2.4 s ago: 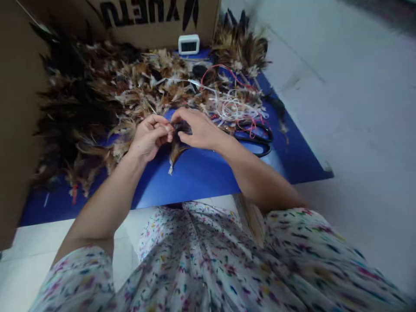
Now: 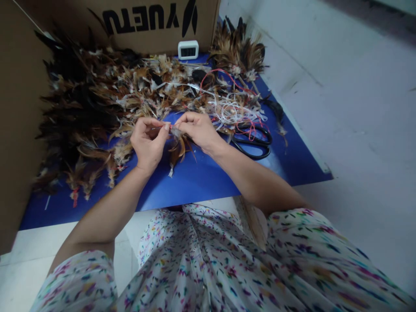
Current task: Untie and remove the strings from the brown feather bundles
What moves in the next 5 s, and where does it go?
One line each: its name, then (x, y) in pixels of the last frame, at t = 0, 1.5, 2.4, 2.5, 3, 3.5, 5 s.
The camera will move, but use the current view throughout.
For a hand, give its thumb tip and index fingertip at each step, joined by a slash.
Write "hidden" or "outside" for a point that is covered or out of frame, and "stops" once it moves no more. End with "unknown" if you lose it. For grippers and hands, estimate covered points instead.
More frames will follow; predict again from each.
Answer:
brown feather bundle with grey down: (179, 136) (176, 138) (85, 75) (48, 95) (77, 172) hidden hidden
small brown feather tuft with white tip: (174, 159) (174, 159) (174, 159) (174, 159) (174, 159) (174, 159) (168, 150)
orange-brown feather bundle: hidden hidden hidden hidden hidden (123, 148) (151, 138)
left hand: (172, 124)/(160, 126) (165, 122)/(155, 119) (86, 107)/(84, 111) (48, 125)/(42, 126) (91, 175)/(81, 163) (122, 154)/(125, 146) (155, 147)/(146, 151)
right hand: (174, 126)/(176, 128) (171, 135)/(173, 129) (180, 102)/(182, 118) (179, 105)/(182, 119) (177, 117)/(180, 124) (178, 127)/(180, 127) (175, 145)/(171, 148)

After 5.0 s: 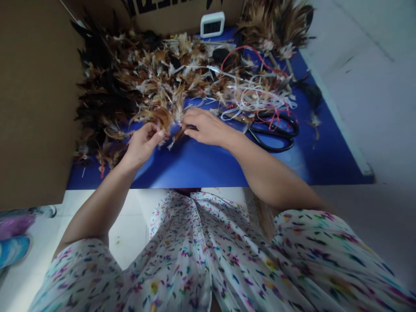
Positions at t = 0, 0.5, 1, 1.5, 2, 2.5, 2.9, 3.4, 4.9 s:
small brown feather tuft with white tip: (178, 135) (192, 119) hidden hidden hidden hidden hidden hidden hidden
orange-brown feather bundle: (162, 121) (127, 118) (90, 151) (82, 152) hidden hidden hidden hidden hidden
light brown feather bundle: hidden hidden (179, 110) (183, 111) (178, 109) (164, 99) (87, 128) (87, 151) hidden
small brown feather bundle: hidden hidden hidden hidden hidden (180, 118) (180, 118) (155, 129) (114, 141)
left hand: (166, 132)/(159, 135) (129, 131)/(118, 129) (95, 153)/(89, 149) (182, 112)/(178, 120) (177, 100)/(171, 110) (163, 95)/(159, 107) (101, 130)/(91, 132) (157, 138)/(148, 126) (124, 132)/(124, 130)
right hand: (186, 131)/(182, 134) (188, 115)/(182, 116) (185, 123)/(180, 125) (189, 113)/(190, 105) (195, 104)/(195, 98) (194, 113)/(189, 113) (187, 127)/(184, 119) (176, 136)/(164, 116) (183, 125)/(186, 122)

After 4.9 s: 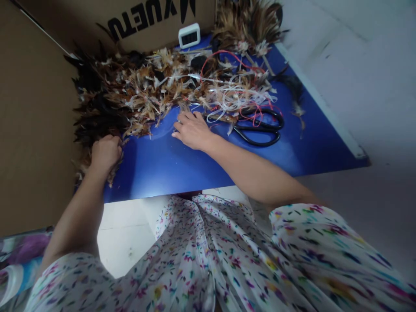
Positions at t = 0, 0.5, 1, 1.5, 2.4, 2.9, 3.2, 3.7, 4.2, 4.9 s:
long tan feather bundle: hidden (149, 122) (155, 125) (149, 134) (98, 140) (73, 168) (81, 172) stops
fluffy tan feather bundle: hidden hidden hidden hidden hidden hidden hidden (155, 104) (172, 119) (182, 100)
left hand: (120, 147)/(121, 144) (144, 120)/(138, 113) (148, 120)/(145, 110) (147, 124)/(145, 120) (96, 129)/(89, 126) (100, 157)/(97, 142) (143, 139)/(139, 123) (163, 103)/(159, 105) (173, 108)/(168, 112) (180, 119)/(180, 122)
right hand: (173, 133)/(176, 129) (170, 130)/(167, 123) (168, 135)/(165, 133) (170, 121)/(172, 125) (165, 155)/(152, 147) (171, 140)/(175, 131) (168, 145)/(171, 138) (171, 152)/(172, 149) (177, 122)/(179, 126) (188, 106)/(191, 111)

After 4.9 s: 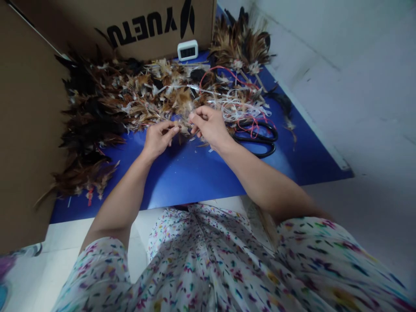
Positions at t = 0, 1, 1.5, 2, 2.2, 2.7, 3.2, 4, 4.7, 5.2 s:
fluffy tan feather bundle: (183, 108) (175, 110) (151, 103) (70, 149) hidden hidden hidden hidden hidden hidden
brown feather bundle with red string: hidden hidden hidden hidden hidden (159, 110) (166, 114) (172, 123) (193, 104) (184, 112)
left hand: (180, 127)/(180, 130) (179, 123)/(177, 132) (159, 110)/(159, 118) (84, 150)/(71, 139) (98, 138)/(100, 131) (146, 117)/(154, 113) (163, 101)/(163, 101) (176, 119)/(172, 129) (171, 118)/(179, 125) (176, 120)/(182, 127)
right hand: (188, 115)/(191, 120) (181, 127)/(183, 130) (178, 136)/(179, 138) (178, 145)/(176, 149) (177, 148)/(175, 151) (178, 150)/(175, 153) (178, 150)/(175, 152) (193, 123)/(179, 113) (184, 113)/(194, 120) (173, 127)/(184, 129)

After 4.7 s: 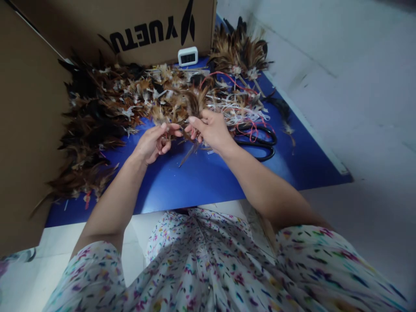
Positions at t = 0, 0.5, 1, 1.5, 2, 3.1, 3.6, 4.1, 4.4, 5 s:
brown feather bundle with red string: (193, 108) (184, 115) (187, 114) (200, 112) (189, 116) (174, 118) (169, 116) (110, 144) (82, 157) (72, 173)
left hand: (171, 122)/(179, 128) (176, 123)/(181, 130) (178, 126)/(175, 135) (167, 125)/(168, 126) (170, 122)/(171, 130) (180, 130)/(174, 131) (177, 126)/(170, 131) unknown
right hand: (184, 117)/(194, 124) (173, 130)/(184, 132) (177, 130)/(184, 129) (184, 121)/(190, 121) (175, 131)/(180, 129) (181, 131)/(186, 129) (175, 137)/(180, 138) (181, 144)/(175, 145) (175, 149)/(165, 143) (172, 150)/(168, 144)

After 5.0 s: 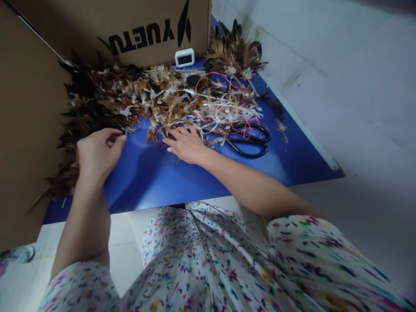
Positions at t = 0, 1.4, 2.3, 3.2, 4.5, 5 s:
brown and white feather bundle: (156, 128) (165, 118) (175, 119) (169, 124) (85, 160) hidden
black feather: hidden (190, 96) (196, 109) (192, 100) hidden hidden
left hand: (123, 138)/(123, 133) (160, 128)/(155, 124) (172, 135)/(166, 124) (173, 128)/(166, 131) (94, 154)/(92, 156) unknown
right hand: (169, 148)/(165, 142) (185, 118)/(186, 111) (182, 118)/(187, 119) (184, 115)/(189, 119) (202, 136)/(193, 140) (241, 141)/(233, 131)

